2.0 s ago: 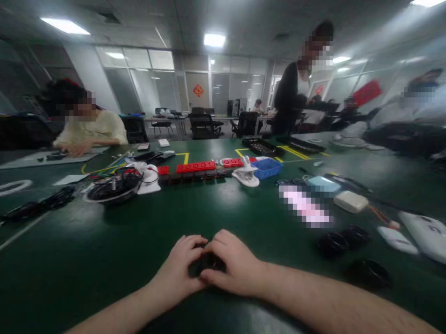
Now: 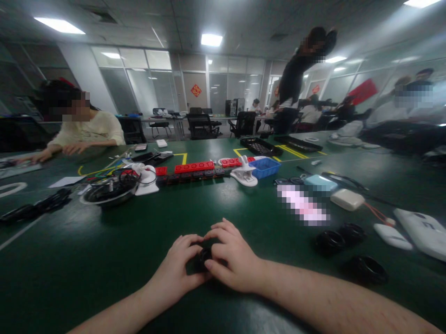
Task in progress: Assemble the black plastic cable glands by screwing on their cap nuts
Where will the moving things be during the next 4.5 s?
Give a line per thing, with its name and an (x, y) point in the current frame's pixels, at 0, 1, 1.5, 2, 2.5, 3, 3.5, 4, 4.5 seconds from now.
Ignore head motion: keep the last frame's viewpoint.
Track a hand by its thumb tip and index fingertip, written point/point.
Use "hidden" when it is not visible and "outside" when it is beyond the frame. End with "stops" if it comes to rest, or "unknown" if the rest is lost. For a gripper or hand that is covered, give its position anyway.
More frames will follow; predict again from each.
black cap nut: (208, 253) (208, 257) (208, 260) (207, 262) (207, 264) hidden hidden hidden (209, 260)
right hand: (208, 265)/(214, 266) (203, 269)/(208, 252) (199, 286)/(200, 252) (200, 284)/(199, 254) (207, 279)/(197, 257) (210, 279)/(198, 267) (209, 276)/(196, 273) (206, 278)/(194, 268) (207, 272)/(197, 255)

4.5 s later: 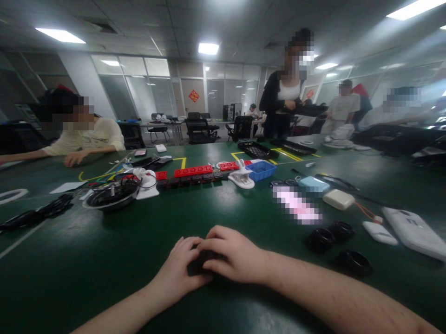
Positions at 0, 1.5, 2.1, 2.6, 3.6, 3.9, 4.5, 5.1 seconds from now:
black cable gland body: (197, 264) (195, 252) (195, 254) (195, 254) (195, 254) (195, 254) (194, 256) (224, 323)
black cap nut: (208, 257) (222, 247) stops
left hand: (209, 275)/(212, 258) (202, 260)/(199, 240) (201, 263)/(194, 227) (201, 270)/(186, 228) unknown
right hand: (206, 268)/(197, 253) (219, 259)/(221, 244) (218, 257)/(220, 244) (216, 269)/(221, 245) (218, 274)/(217, 242) (216, 270)/(214, 239) (191, 266)/(193, 251) outside/(226, 323)

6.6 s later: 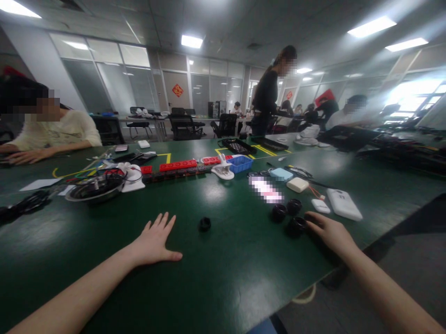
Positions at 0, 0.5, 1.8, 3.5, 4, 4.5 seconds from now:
right hand: (307, 222)/(306, 215) (306, 223)/(306, 214) (330, 221)/(331, 211) (340, 237)/(341, 244) (312, 209)/(314, 211) (305, 216)/(307, 213)

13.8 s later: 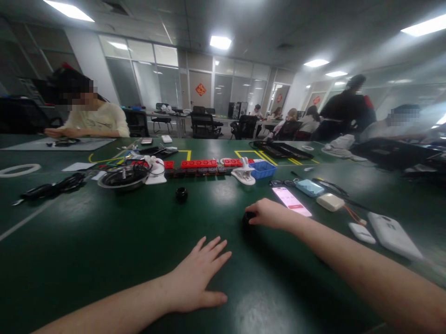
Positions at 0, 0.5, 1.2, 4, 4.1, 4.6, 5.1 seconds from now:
black cable gland: (249, 219) (203, 203) (203, 191) (210, 193) stops
black cable gland: (335, 253) (335, 253) (335, 253) (335, 253) (332, 251) (331, 255) (280, 256)
right hand: (251, 222)/(245, 215) (202, 201)/(203, 197) (204, 189)/(205, 186) (337, 253)/(328, 228) (334, 256)/(323, 237) (330, 260)/(321, 243) (273, 263)/(267, 245)

